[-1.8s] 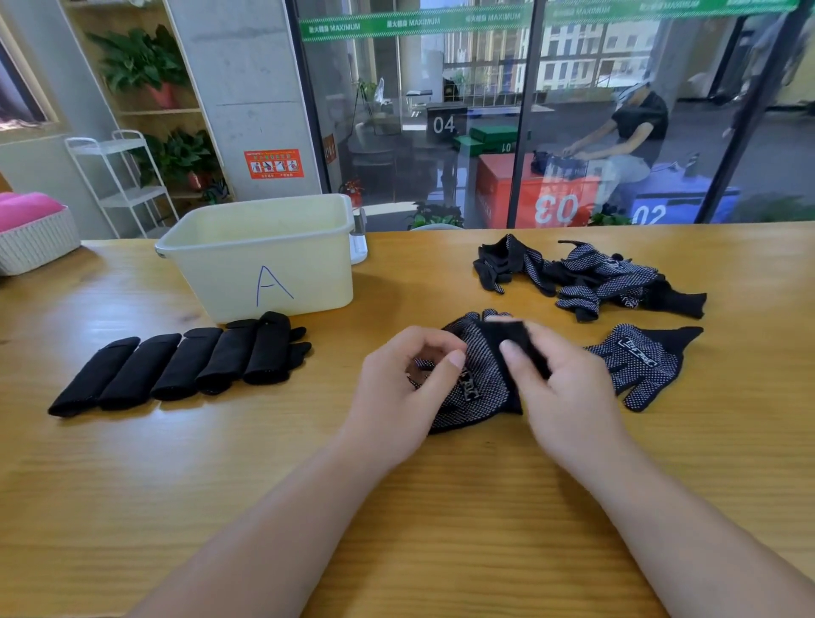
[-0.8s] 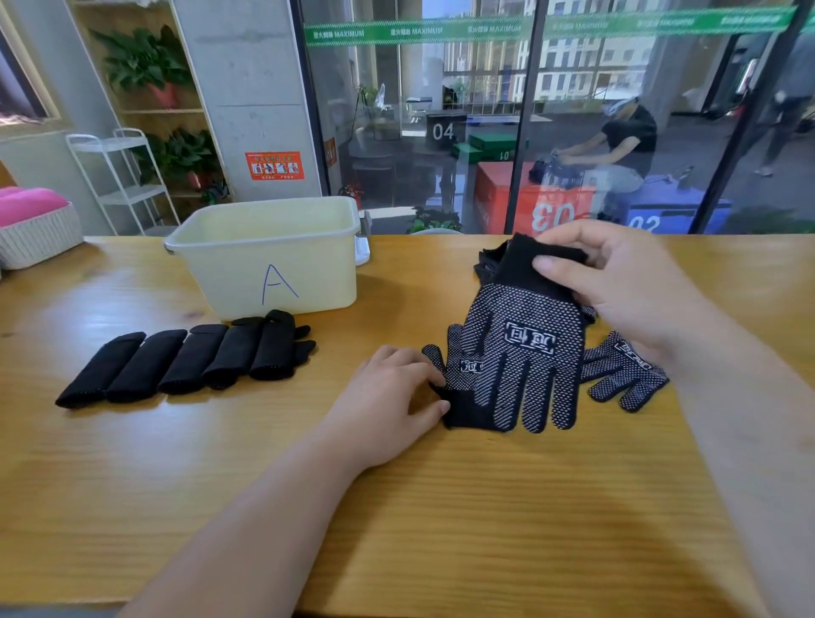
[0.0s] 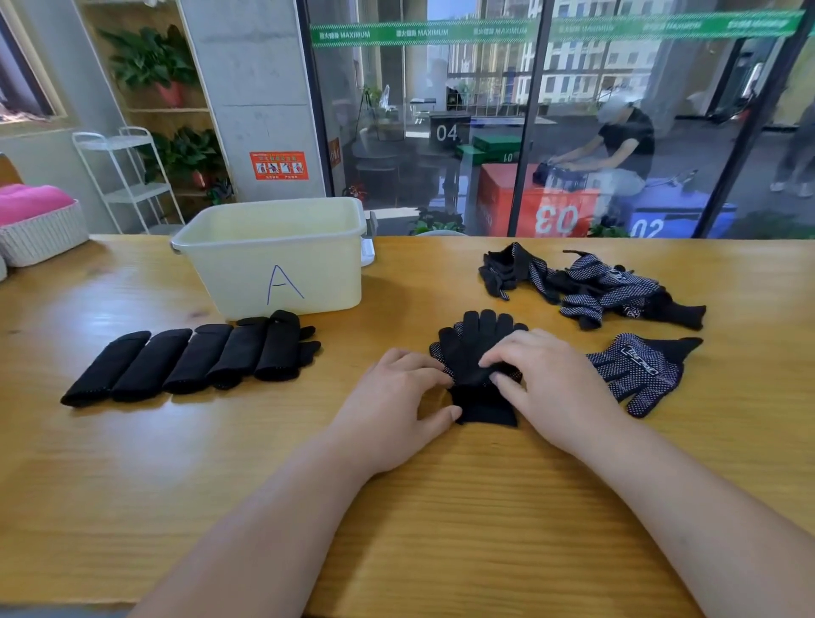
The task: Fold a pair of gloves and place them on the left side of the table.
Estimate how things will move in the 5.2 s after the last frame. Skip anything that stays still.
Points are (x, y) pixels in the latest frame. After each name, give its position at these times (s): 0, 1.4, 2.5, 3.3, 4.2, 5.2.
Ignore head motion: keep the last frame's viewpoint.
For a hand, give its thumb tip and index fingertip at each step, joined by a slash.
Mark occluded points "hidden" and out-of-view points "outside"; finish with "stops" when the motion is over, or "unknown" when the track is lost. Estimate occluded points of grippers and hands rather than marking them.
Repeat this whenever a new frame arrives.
black dotted work glove: (478, 350) (479, 363) (473, 384) (463, 397) (479, 382) (474, 375)
black dotted work glove: (484, 408) (484, 408) (485, 408) (475, 420) (480, 406) (474, 391)
left hand: (459, 406)/(453, 378) (467, 409)/(440, 365) (458, 383)/(448, 373) (430, 369)/(428, 356) (470, 433)/(465, 410) (450, 391)/(442, 388)
right hand: (494, 371)/(482, 361) (502, 400)/(500, 396) (447, 341)/(463, 315) (435, 347)/(445, 318) (497, 449)/(491, 417) (496, 391)/(494, 382)

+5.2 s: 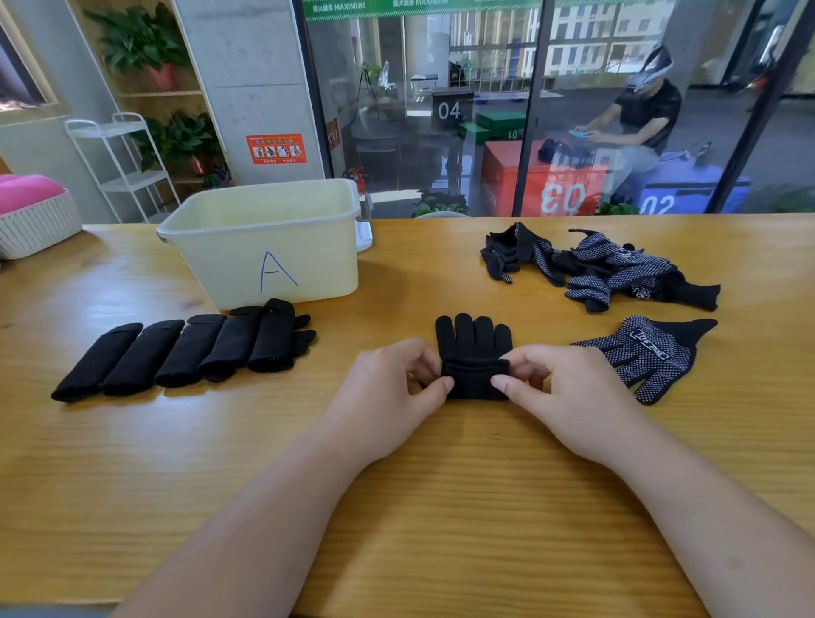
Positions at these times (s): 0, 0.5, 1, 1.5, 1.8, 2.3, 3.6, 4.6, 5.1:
black dotted work glove: (474, 363) (472, 365) (472, 361) (472, 362) (474, 368) (472, 366) (476, 366) (393, 359) (323, 329)
black dotted work glove: (474, 380) (472, 384) (472, 377) (472, 370) (474, 375) (472, 374) (476, 368) (392, 362) (324, 334)
left hand: (449, 381)/(440, 378) (446, 386)/(456, 377) (448, 386)/(454, 363) (446, 370)/(444, 345) (447, 364)/(445, 343) (451, 363)/(453, 355) (474, 410)/(464, 345) (358, 355)/(374, 324) (285, 341)/(289, 323)
right hand: (497, 380)/(496, 371) (490, 388)/(485, 379) (491, 405)/(481, 365) (508, 370)/(502, 354) (500, 360)/(508, 343) (507, 372)/(489, 360) (479, 401)/(487, 340) (407, 359)/(399, 339) (332, 335)/(335, 313)

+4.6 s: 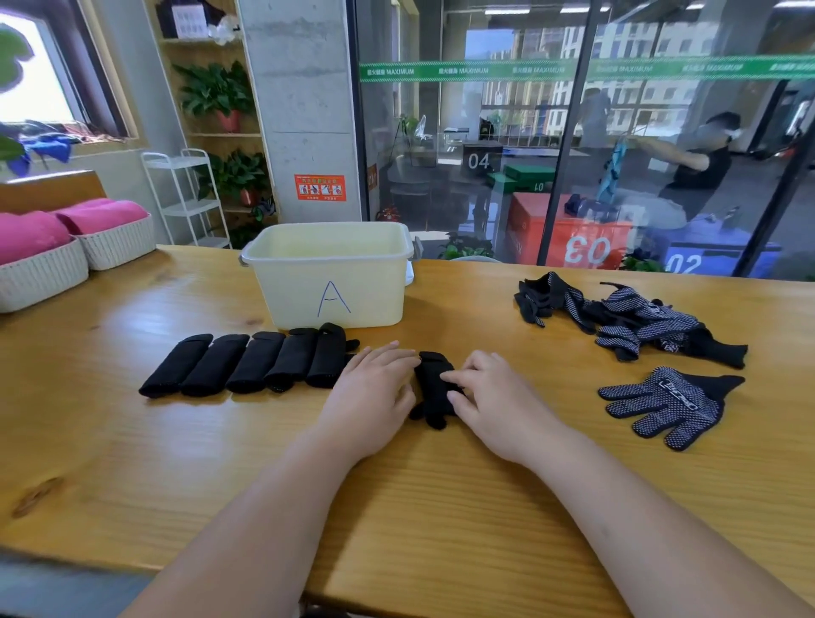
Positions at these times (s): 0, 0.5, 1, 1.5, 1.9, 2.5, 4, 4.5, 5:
black dotted work glove: (434, 386) (372, 354) (359, 351) (367, 351) stops
black dotted work glove: (434, 389) (371, 358) (358, 354) hidden hidden hidden hidden hidden hidden
black dotted work glove: (675, 401) (675, 401) (675, 401) (675, 401) (675, 401) (594, 384) (502, 348) (507, 349) (497, 351)
left hand: (405, 380)/(419, 353) (340, 362)/(342, 346) (329, 361)/(331, 352) (421, 365)/(413, 339) (540, 385)/(528, 355) (581, 396)/(591, 369) (488, 332)/(493, 304) (504, 357)/(512, 353) (476, 344)/(481, 350)
right hand: (449, 387)/(441, 368) (381, 360)/(383, 340) (371, 359)/(373, 339) (438, 363)/(435, 337) (565, 380)/(561, 354) (613, 368)/(601, 348) (519, 365)/(505, 347) (522, 368)/(526, 352) (518, 362)/(525, 348)

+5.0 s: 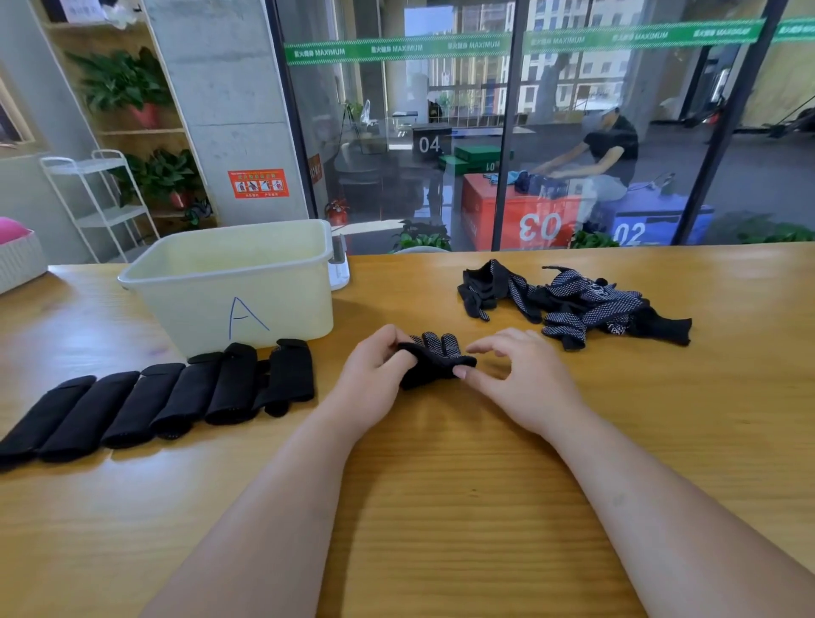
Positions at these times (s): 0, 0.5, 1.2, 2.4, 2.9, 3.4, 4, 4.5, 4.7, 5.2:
black dotted work glove: (433, 359) (449, 381) stops
black dotted work glove: (565, 327) (565, 327) (565, 327) (524, 352) (545, 374) (544, 365) (558, 356) (534, 354) (610, 414) (610, 414)
left hand: (409, 354)/(414, 361) (413, 348)/(433, 361) (462, 397)/(446, 351) (447, 368)/(441, 345) (452, 383)/(447, 348) (454, 387)/(446, 350) (452, 385)/(444, 348) (454, 388)/(449, 354) (457, 387)/(449, 354) (473, 387)/(463, 357)
right hand: (456, 370)/(466, 351) (514, 363)/(492, 357) (537, 352)/(559, 328) (542, 322)/(537, 315) (536, 414)/(547, 386) (551, 347)/(540, 340) (602, 348)/(584, 342) (526, 368)/(522, 357) (511, 370)/(505, 362) (614, 360)/(604, 323)

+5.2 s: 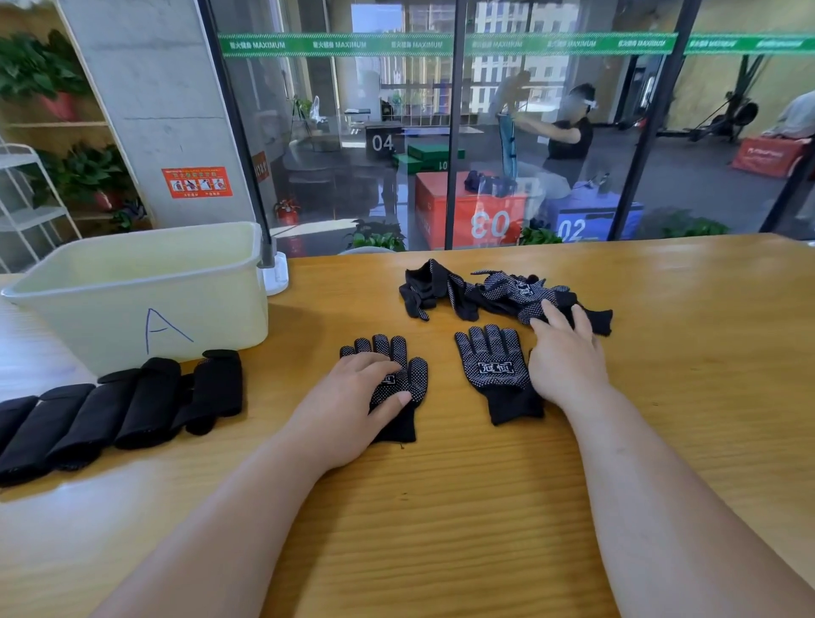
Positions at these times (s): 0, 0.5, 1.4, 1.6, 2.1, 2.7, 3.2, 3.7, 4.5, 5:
black dotted work glove: (498, 372) (498, 372) (498, 372) (498, 372) (518, 396) (489, 410) stops
black dotted work glove: (532, 297) (453, 362) (479, 346) (479, 344) (477, 342) (448, 383) (437, 363) (406, 321) (370, 441) (370, 441)
left hand: (406, 389)/(399, 358) (400, 389)/(391, 358) (390, 389)/(383, 358) (391, 389)/(383, 358) (391, 389)/(384, 359) (382, 389)/(375, 358) (356, 417)/(355, 382) (356, 414)/(353, 381) (372, 422)/(367, 375) (372, 430)/(368, 379)
right hand: (544, 353)/(535, 317) (462, 368)/(440, 356) (496, 359)/(488, 337) (504, 353)/(502, 351) (496, 340)/(499, 339) (459, 400)/(470, 381) (443, 300)/(456, 304) (415, 326)/(432, 317) (386, 405)/(405, 359) (387, 418)/(391, 372)

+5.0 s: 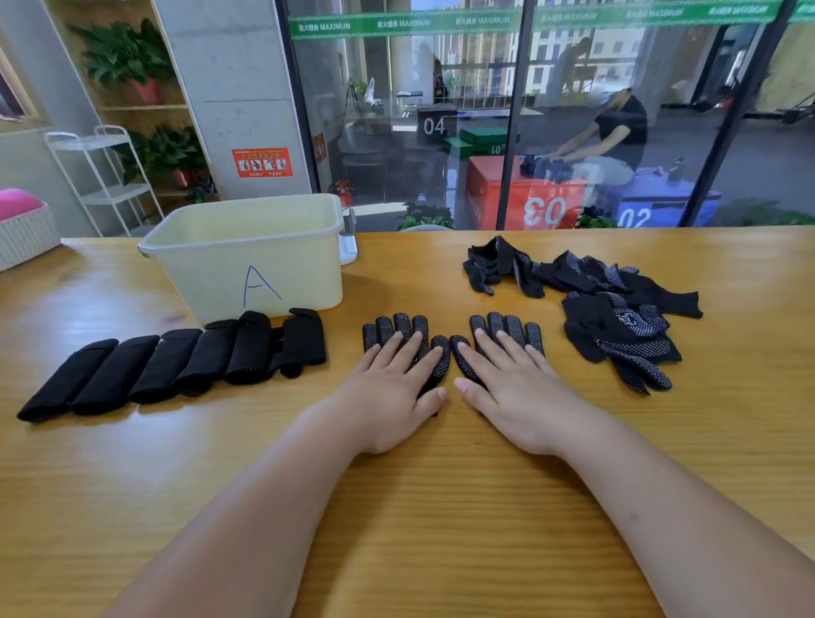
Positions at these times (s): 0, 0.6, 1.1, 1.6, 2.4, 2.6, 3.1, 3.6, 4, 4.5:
black dotted work glove: (411, 353) (410, 356) (404, 333) (480, 331) (555, 309) (532, 318) (476, 328) (473, 324) (458, 308) (465, 342)
left hand: (445, 387)/(440, 342) (431, 369)/(422, 352) (403, 332)/(402, 337) (445, 339)/(453, 333) (464, 406)/(456, 373) (459, 403)/(450, 365) (460, 401)/(436, 363) (459, 404)/(436, 357) (459, 405)/(428, 347) (463, 407)/(427, 327)
right hand: (460, 376)/(461, 338) (472, 366)/(458, 356) (465, 372)/(451, 355) (499, 329)/(486, 320) (583, 261)/(568, 250) (542, 253)/(531, 239) (491, 353)/(478, 346) (498, 320)/(491, 312) (488, 312)/(479, 303) (492, 377)/(486, 369)

